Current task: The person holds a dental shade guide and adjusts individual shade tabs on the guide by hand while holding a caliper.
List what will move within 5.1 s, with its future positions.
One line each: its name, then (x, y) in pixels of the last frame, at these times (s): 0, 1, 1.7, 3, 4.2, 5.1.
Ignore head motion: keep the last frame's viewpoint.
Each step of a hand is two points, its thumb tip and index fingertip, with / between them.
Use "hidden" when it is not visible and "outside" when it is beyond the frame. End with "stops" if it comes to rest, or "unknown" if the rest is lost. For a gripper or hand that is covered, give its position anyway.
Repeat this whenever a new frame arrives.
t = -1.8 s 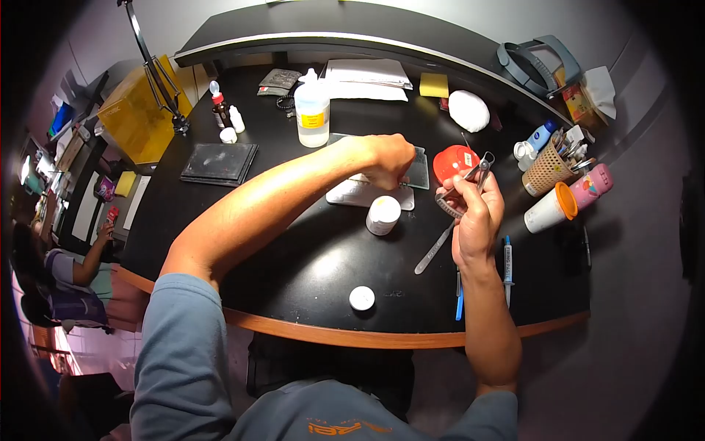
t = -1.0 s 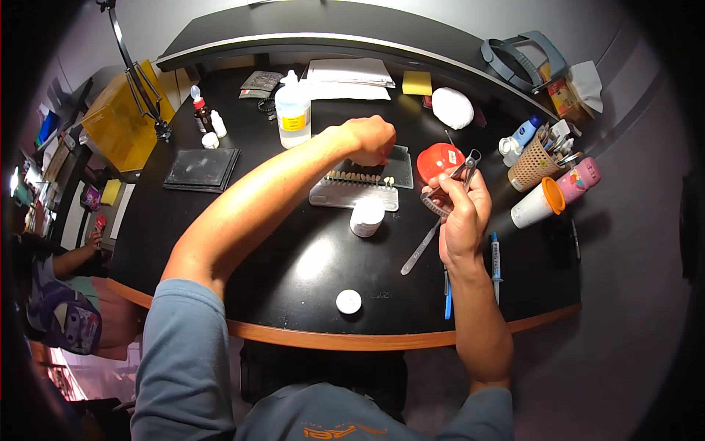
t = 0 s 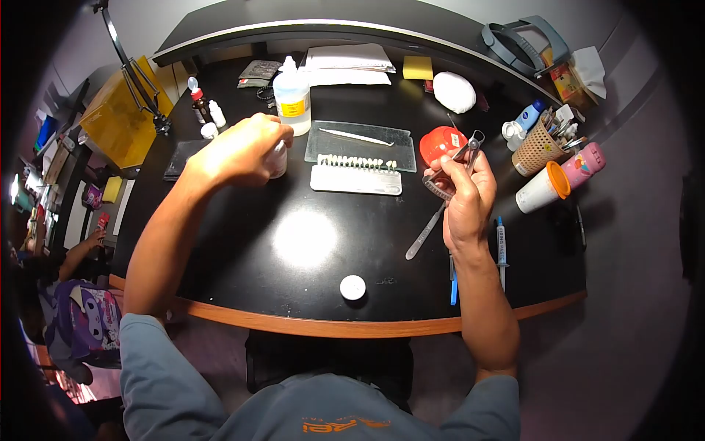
dental shade guide: (356, 176) (356, 176) (356, 176) (331, 210) stops
metal caliper: (457, 163) (454, 164) (453, 164) (401, 196) (404, 201) (405, 200)
small round white container: (352, 288) (310, 134) hidden (290, 142) stops
left hand: (261, 169)/(284, 145) (302, 145)/(313, 127) (319, 165)/(324, 134) (302, 214)/(308, 173) stops
right hand: (450, 156)/(449, 154) (444, 158)/(445, 153) (441, 159)/(443, 154) (374, 207)/(377, 206) (386, 206)/(376, 200) (382, 209)/(374, 199)

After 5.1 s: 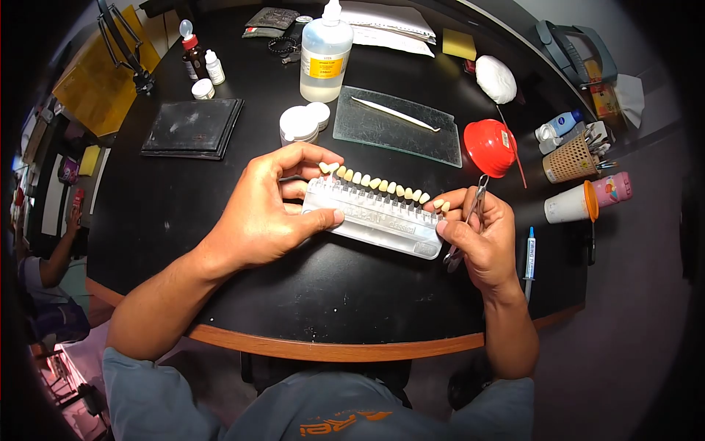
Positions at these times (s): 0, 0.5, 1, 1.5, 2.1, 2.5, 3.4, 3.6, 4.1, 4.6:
left hand: (340, 219)/(342, 165) (341, 223)/(341, 168) (343, 228)/(339, 171) (325, 168)/(329, 175) (340, 216)/(346, 161) (343, 219)/(347, 174) (343, 218)/(352, 173) (343, 218)/(347, 171) stops
right hand: (441, 222)/(433, 208) (443, 220)/(436, 208) (443, 217)/(439, 202) (447, 215)/(443, 198) stops

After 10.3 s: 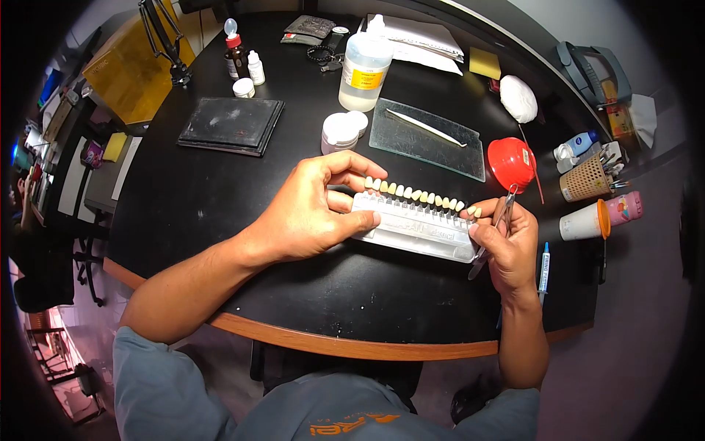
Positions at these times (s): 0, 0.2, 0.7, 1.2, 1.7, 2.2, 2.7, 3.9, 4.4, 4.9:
dental shade guide: (414, 223) (414, 223) (414, 223) (416, 226) (415, 223) (412, 224) (418, 211) (410, 226) (408, 231) (379, 274)
metal caliper: (498, 225) (499, 225) (499, 225) (502, 226) (500, 224) (499, 225) (496, 221) (488, 223) (482, 225) (457, 247)
left hand: (378, 221)/(382, 181) (377, 220)/(382, 180) (377, 220)/(382, 180) (376, 221)/(384, 181) (376, 220)/(383, 180) (375, 222)/(383, 181) (377, 215)/(385, 176) (373, 195)/(369, 200) (369, 189)/(364, 193) (368, 171)/(369, 171)
right hand: (473, 225)/(470, 212) (474, 226)/(471, 213) (474, 228)/(471, 216) (474, 229)/(471, 217) (474, 228)/(470, 214) (472, 227)/(469, 215) (465, 232)/(492, 240) (455, 241)/(488, 244) (448, 244)/(471, 245) (424, 273)/(468, 270)

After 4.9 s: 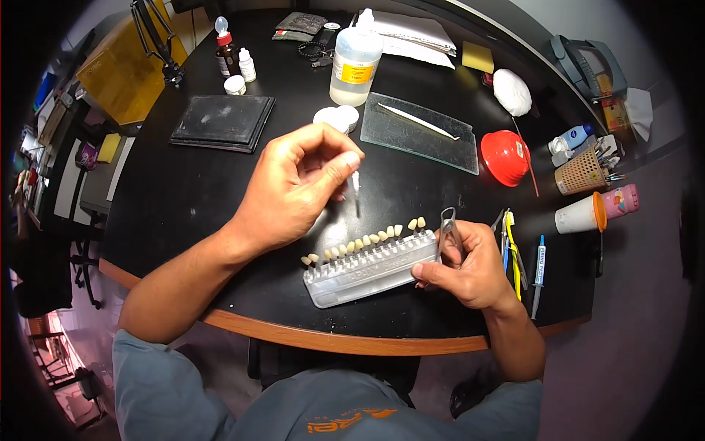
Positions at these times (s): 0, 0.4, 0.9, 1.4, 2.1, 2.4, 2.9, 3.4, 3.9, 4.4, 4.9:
dental shade guide: (370, 268) (364, 271) (361, 274) (357, 278) (359, 276) (357, 276) (350, 282) (350, 281) (349, 277) (346, 278) (350, 272)
metal caliper: (449, 239) (441, 243) (440, 248) (435, 256) (438, 253) (437, 253) (426, 261) (425, 258) (424, 254) (422, 259) (427, 253)
tooth shade tab with metal stem: (356, 180) (382, 207) (386, 217) (392, 236) (395, 239) (393, 239) (386, 245) (384, 243) (386, 240) (383, 242) (387, 237)
left hand: (357, 163)/(357, 163) (377, 202)/(378, 199) (379, 216)/(380, 211) (383, 242)/(391, 231) (378, 240)/(392, 229) (376, 249)/(377, 235) (373, 253)/(361, 243) (369, 248)/(364, 239) (367, 249)/(367, 237) (369, 250)/(363, 243) (370, 252)/(371, 230)
right hand: (416, 266)/(461, 263) (409, 269)/(453, 267) (407, 274)/(422, 270) (401, 283)/(414, 276) (406, 280)/(402, 259) (404, 280)/(403, 262) (396, 287)/(415, 283) (393, 285)/(403, 277) (392, 281)/(394, 266) (390, 281)/(401, 276) (393, 278)/(403, 270)

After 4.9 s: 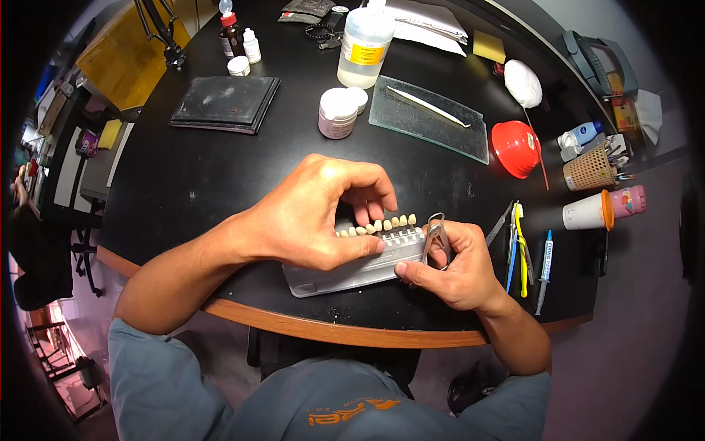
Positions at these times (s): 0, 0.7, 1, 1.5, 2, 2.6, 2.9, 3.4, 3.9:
left hand: (378, 240)/(380, 216) (379, 228)/(375, 219) (378, 229)/(372, 222) (374, 222)/(379, 220) (372, 226)/(373, 224) (367, 222)/(375, 223) (365, 222)/(375, 223) (369, 223)/(377, 223) (369, 225)/(374, 225)
right hand: (401, 267)/(411, 260) (402, 264)/(413, 258) (402, 266)/(414, 260) (402, 266)/(407, 255) (401, 266)/(425, 268) (402, 264)/(443, 269) stops

